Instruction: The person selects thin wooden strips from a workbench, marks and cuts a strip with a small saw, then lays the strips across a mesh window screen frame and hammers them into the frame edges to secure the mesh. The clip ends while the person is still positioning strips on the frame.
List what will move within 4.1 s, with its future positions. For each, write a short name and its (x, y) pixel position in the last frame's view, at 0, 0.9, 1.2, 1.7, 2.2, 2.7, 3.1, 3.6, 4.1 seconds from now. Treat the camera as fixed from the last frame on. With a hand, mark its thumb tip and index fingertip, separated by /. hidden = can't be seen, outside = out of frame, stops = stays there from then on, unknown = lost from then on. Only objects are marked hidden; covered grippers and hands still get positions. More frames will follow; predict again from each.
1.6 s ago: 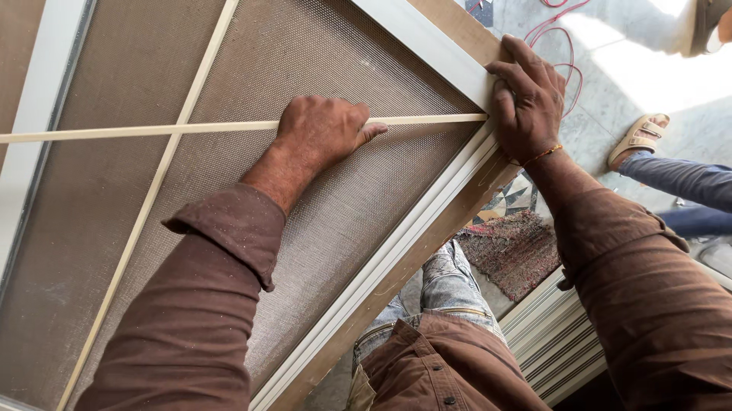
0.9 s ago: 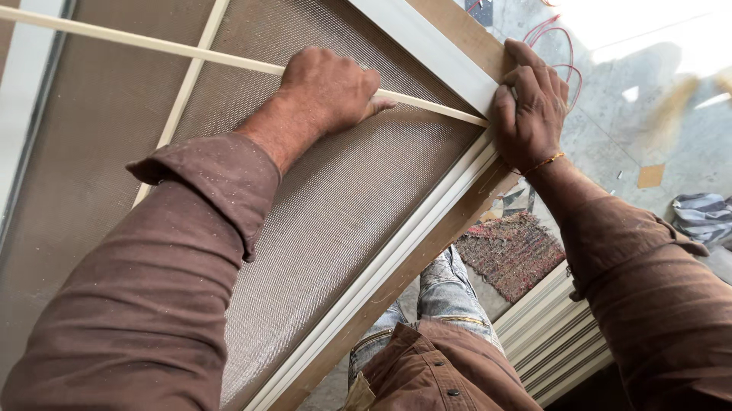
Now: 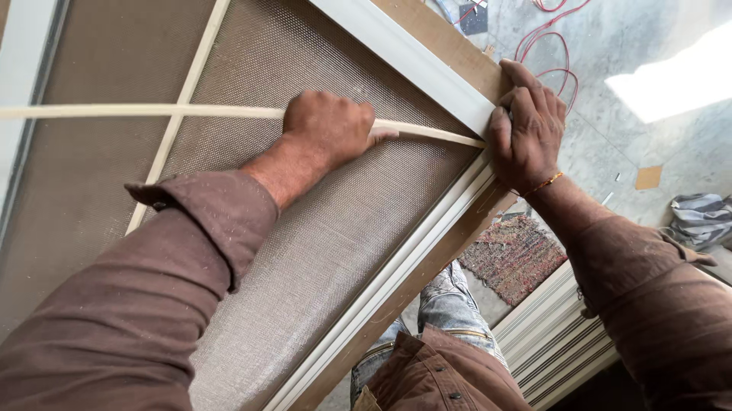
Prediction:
thin cream-colored strip: (229, 111) (223, 132) (221, 152) (213, 264) (272, 308) (306, 286) (295, 294) (274, 343) (281, 322)
left hand: (391, 135)/(347, 125) (394, 148)/(351, 145) (391, 152)/(355, 150) (411, 155)/(377, 152) (431, 157)/(412, 158) (339, 260)/(327, 262) (251, 349)/(224, 342) (205, 400)/outside (239, 387)/(231, 389)
right hand: (499, 114)/(503, 107) (492, 118)/(497, 111) (492, 115)/(498, 110) (497, 94)/(497, 77) (485, 153)/(460, 102) (477, 130)/(441, 89) (472, 133)/(432, 77) (367, 283)/(310, 265) (371, 275)/(322, 259)

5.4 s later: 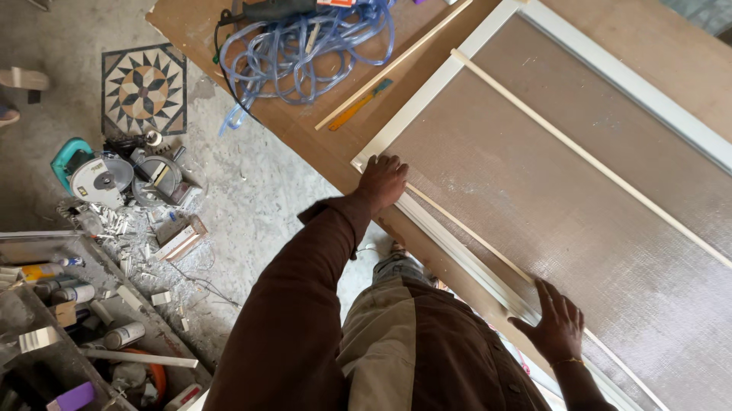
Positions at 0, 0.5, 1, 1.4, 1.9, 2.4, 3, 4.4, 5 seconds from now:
thin cream-colored strip: (520, 272) (542, 281) (542, 281) (542, 281) (542, 281) (542, 281) (497, 265) (478, 271) (476, 263)
wooden-handled hammer: hidden outside outside outside (329, 170) outside outside outside outside
left hand: (410, 183)/(408, 165) (279, 40)/(260, 22) outside outside (325, 150)/(336, 139) outside outside outside outside
right hand: (504, 319)/(538, 269) (521, 304)/(572, 288) unknown

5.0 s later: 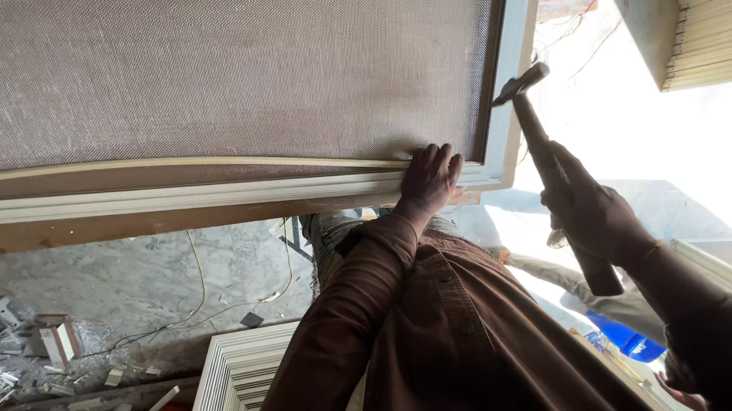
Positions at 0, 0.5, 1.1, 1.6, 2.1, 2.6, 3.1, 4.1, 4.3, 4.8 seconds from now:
thin cream-colored strip: (217, 160) (209, 155) (197, 155) (177, 155) (188, 160) (192, 161) (190, 166) (198, 160) (205, 159) (214, 158)
wooden-handled hammer: (555, 180) (548, 170) (543, 139) (527, 139) (524, 150) (526, 135) (515, 150) (507, 140) (513, 122) (505, 137)
left hand: (460, 189)/(454, 159) (442, 177)/(427, 158) (444, 183)/(431, 156) (377, 158)/(376, 158) (373, 163)/(368, 164) (447, 192)/(436, 161) (445, 197)/(436, 165) (444, 190)/(432, 170) (435, 200)/(411, 168) (436, 197)/(406, 169)
right hand: (548, 200)/(558, 148) (551, 191)/(554, 166) (552, 148)/(545, 151) (537, 148)/(538, 153) (530, 155)/(530, 159) (534, 143)/(532, 146) (532, 140)/(526, 143) (516, 154)/(517, 146) (521, 143)/(520, 129) (517, 152)/(523, 141)

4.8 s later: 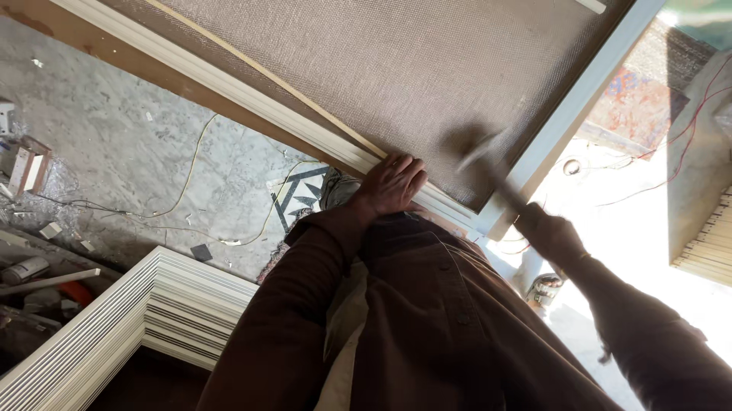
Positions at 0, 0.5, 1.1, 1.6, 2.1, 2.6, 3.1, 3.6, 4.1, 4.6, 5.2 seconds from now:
thin cream-colored strip: (263, 72) (278, 79) (284, 91) (283, 93) (282, 95) (282, 89) (263, 92) (271, 96) (269, 93) (271, 93) (261, 87)
wooden-handled hammer: (515, 202) (498, 195) (504, 181) (480, 184) (465, 194) (454, 181) (447, 185) (484, 172) (440, 186) (456, 141) (418, 156)
left hand: (427, 215)/(416, 175) (376, 137)/(337, 108) (366, 137)/(339, 110) (362, 141)/(341, 113) (361, 142)/(344, 113) (316, 99)/(263, 78) (311, 108)/(276, 84) (305, 112)/(276, 87) (312, 107)/(279, 84) (310, 113)/(282, 87) (304, 109)/(262, 82)
right hand: (518, 220)/(529, 215) (515, 223)/(525, 207) (510, 216)/(520, 204) (490, 215)/(500, 198) (483, 216)/(485, 192) (461, 216)/(462, 173) (468, 208)/(468, 166) (484, 217)/(492, 169) (465, 215)/(454, 171) (452, 186)/(459, 140) (424, 192)/(417, 141)

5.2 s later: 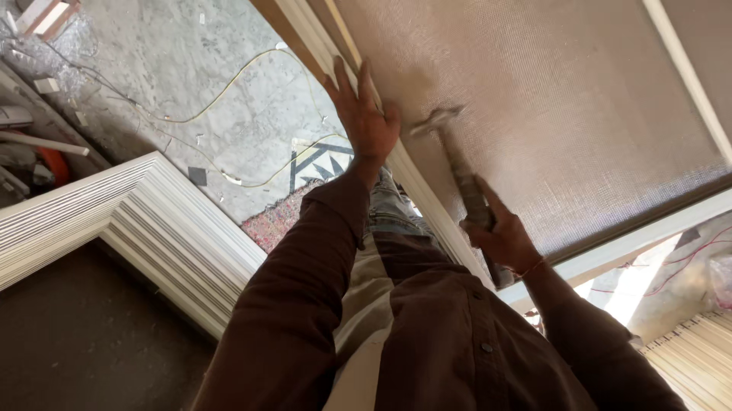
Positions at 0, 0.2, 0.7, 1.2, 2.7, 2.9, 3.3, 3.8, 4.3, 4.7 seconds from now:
thin cream-colored strip: (357, 58) (360, 67) (351, 63) (351, 63) (333, 58) stops
wooden-handled hammer: (469, 192) (462, 178) (445, 168) (471, 145) (454, 76) (406, 103) (396, 79) (416, 18) (339, 29) (341, 18)
left hand: (384, 97)/(359, 53) (370, 62)/(321, 18) (364, 65)/(328, 21) (365, 69)/(331, 25) (396, 128)/(342, 113) (397, 134)/(344, 116) (355, 61)/(293, 39) (358, 70)/(297, 50) (358, 76)/(300, 55) (359, 80)/(302, 62)
right hand: (460, 228)/(475, 178) (457, 215)/(477, 166) (448, 206)/(462, 159) (453, 193)/(479, 146) (443, 116)/(459, 95) (422, 139)/(423, 93) (412, 107)/(421, 65) (422, 68)/(439, 38) (375, 38)/outside (362, 58)/(366, 16)

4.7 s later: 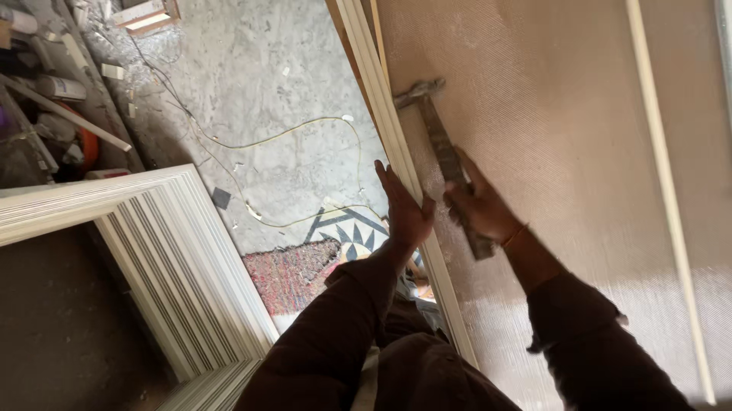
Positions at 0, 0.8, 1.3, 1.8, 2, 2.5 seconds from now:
thin cream-colored strip: (416, 177) (416, 177) (416, 177) (400, 117) stops
wooden-handled hammer: (450, 168) (541, 226) (548, 233) stops
left hand: (429, 196)/(386, 166) (398, 209)/(376, 171) (335, 156)/(335, 139) (392, 36)/(391, 28) (387, 49)/(387, 37) (395, 60)/(392, 52)
right hand: (445, 190)/(456, 152) (521, 253)/(554, 233) (481, 279)/(521, 272) (374, 141)/(423, 113) (372, 133)/(417, 108) (374, 144)/(418, 122)

